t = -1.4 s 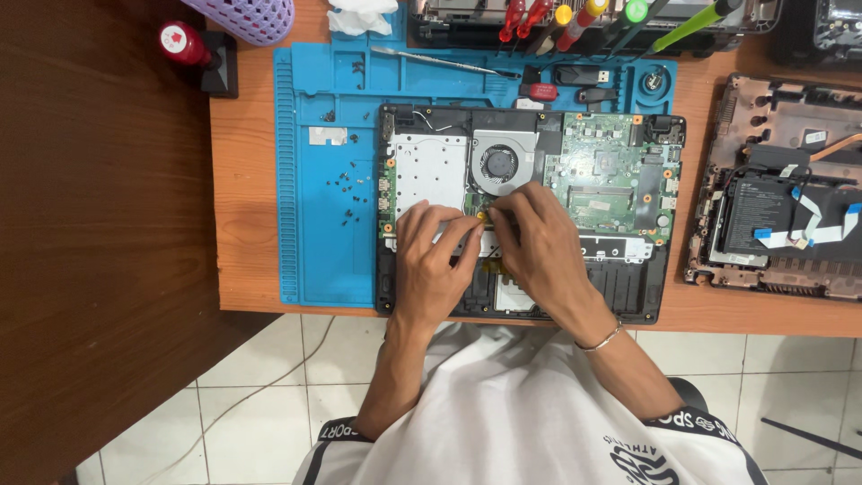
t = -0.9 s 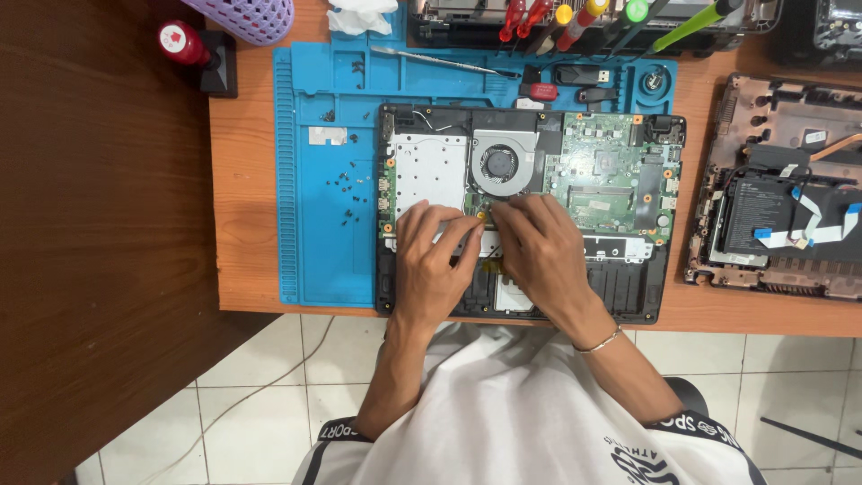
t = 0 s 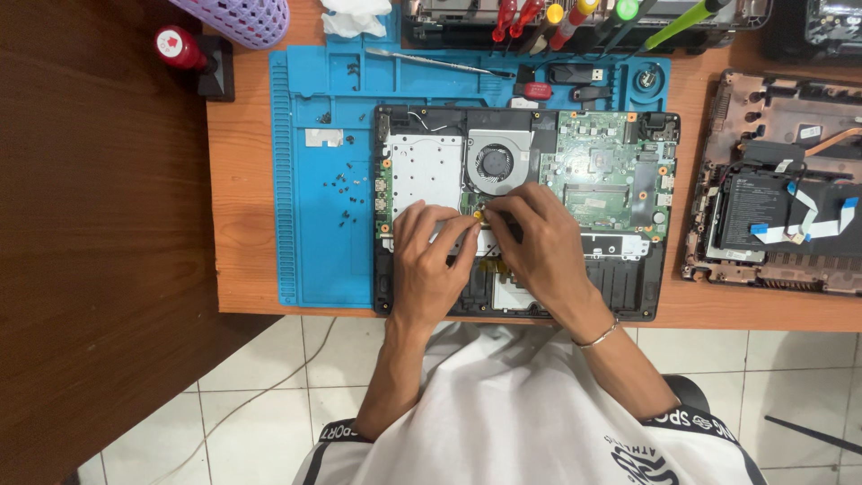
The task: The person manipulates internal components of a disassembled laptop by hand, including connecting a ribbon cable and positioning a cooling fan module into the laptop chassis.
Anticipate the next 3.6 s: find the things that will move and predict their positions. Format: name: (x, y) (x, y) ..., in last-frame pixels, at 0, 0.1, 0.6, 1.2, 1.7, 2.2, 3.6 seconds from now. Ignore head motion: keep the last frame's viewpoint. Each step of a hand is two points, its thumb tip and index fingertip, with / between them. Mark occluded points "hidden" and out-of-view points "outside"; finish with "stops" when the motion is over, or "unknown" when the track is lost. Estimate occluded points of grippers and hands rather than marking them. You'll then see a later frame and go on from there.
left hand: (475, 228)/(470, 218) (475, 228)/(470, 218) (474, 228)/(469, 218) (476, 228)/(471, 218) (475, 226)/(472, 216) (475, 225)/(472, 217) (487, 224)/(501, 208)
right hand: (489, 214)/(495, 207) (488, 214)/(495, 207) (489, 214)/(491, 203) (487, 213)/(492, 206) (499, 214)/(494, 203) (509, 241)/(501, 223) (514, 267)/(504, 238)

